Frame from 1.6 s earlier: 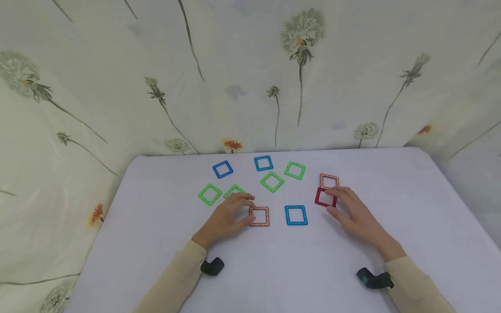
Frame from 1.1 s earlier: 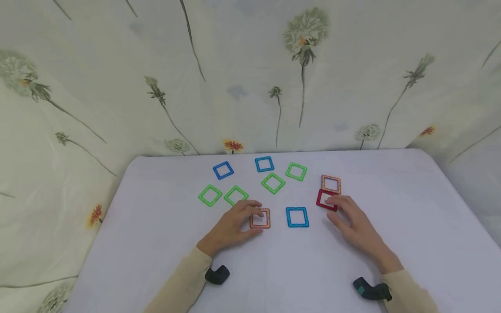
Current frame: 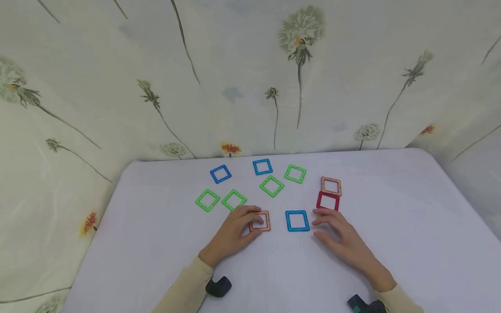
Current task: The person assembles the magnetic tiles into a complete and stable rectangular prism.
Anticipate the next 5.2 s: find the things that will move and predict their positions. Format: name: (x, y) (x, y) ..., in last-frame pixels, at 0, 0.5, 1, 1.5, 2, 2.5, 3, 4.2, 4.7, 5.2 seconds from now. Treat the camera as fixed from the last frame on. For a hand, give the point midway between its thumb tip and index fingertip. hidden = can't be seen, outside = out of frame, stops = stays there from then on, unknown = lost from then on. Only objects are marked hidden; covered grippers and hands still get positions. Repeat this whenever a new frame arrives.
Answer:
blue square magnetic tile: (297, 221) (297, 221) (297, 221) (298, 218) (294, 214) (291, 214) stops
left hand: (271, 225) (275, 223) (278, 222) (279, 220) (279, 221) (278, 220) (279, 221) (279, 221) (279, 221) (267, 202)
right hand: (321, 227) (313, 229) (308, 226) (308, 221) (304, 217) stops

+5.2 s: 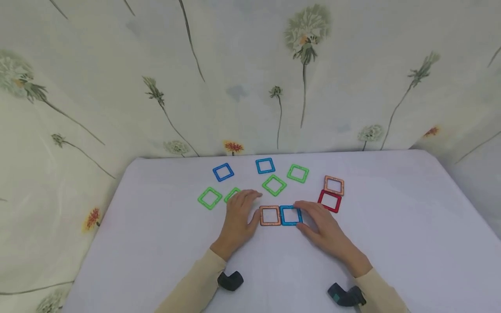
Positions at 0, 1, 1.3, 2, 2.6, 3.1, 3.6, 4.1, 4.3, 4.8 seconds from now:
left hand: (270, 201) (252, 194) (251, 194) (252, 193) (257, 195) stops

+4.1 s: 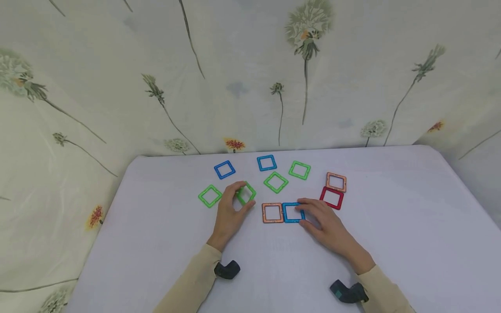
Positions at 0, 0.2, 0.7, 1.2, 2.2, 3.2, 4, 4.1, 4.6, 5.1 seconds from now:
orange square magnetic tile: (272, 213) (272, 213) (272, 213) (271, 211) (270, 204) stops
blue square magnetic tile: (294, 212) (293, 212) (294, 213) (292, 211) (292, 204) stops
green square magnetic tile: (245, 194) (247, 195) (246, 195) (250, 196) (254, 196) stops
left hand: (260, 191) (260, 191) (258, 190) (262, 192) (266, 192) (269, 196) (269, 197) (268, 196) (268, 196) (267, 205)

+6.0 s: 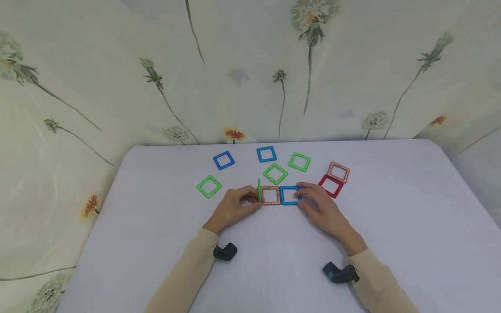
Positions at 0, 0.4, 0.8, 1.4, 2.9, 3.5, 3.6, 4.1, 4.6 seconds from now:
right hand: (304, 199) (305, 190) (298, 181) (295, 176) (291, 179) (290, 174) stops

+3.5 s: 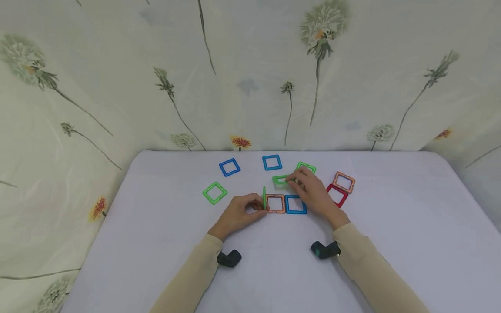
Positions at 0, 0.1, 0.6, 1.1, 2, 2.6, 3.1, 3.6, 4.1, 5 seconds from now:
green square magnetic tile: (282, 182) (282, 182) (283, 182) (281, 185) (279, 186) (277, 188) stops

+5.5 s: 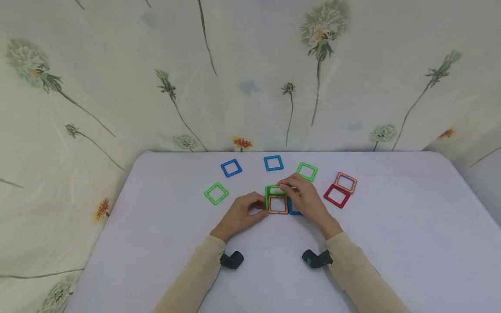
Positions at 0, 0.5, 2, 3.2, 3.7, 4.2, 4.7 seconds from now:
right hand: (288, 185) (287, 185) (341, 190) (347, 200) (347, 204) (348, 202) (351, 197)

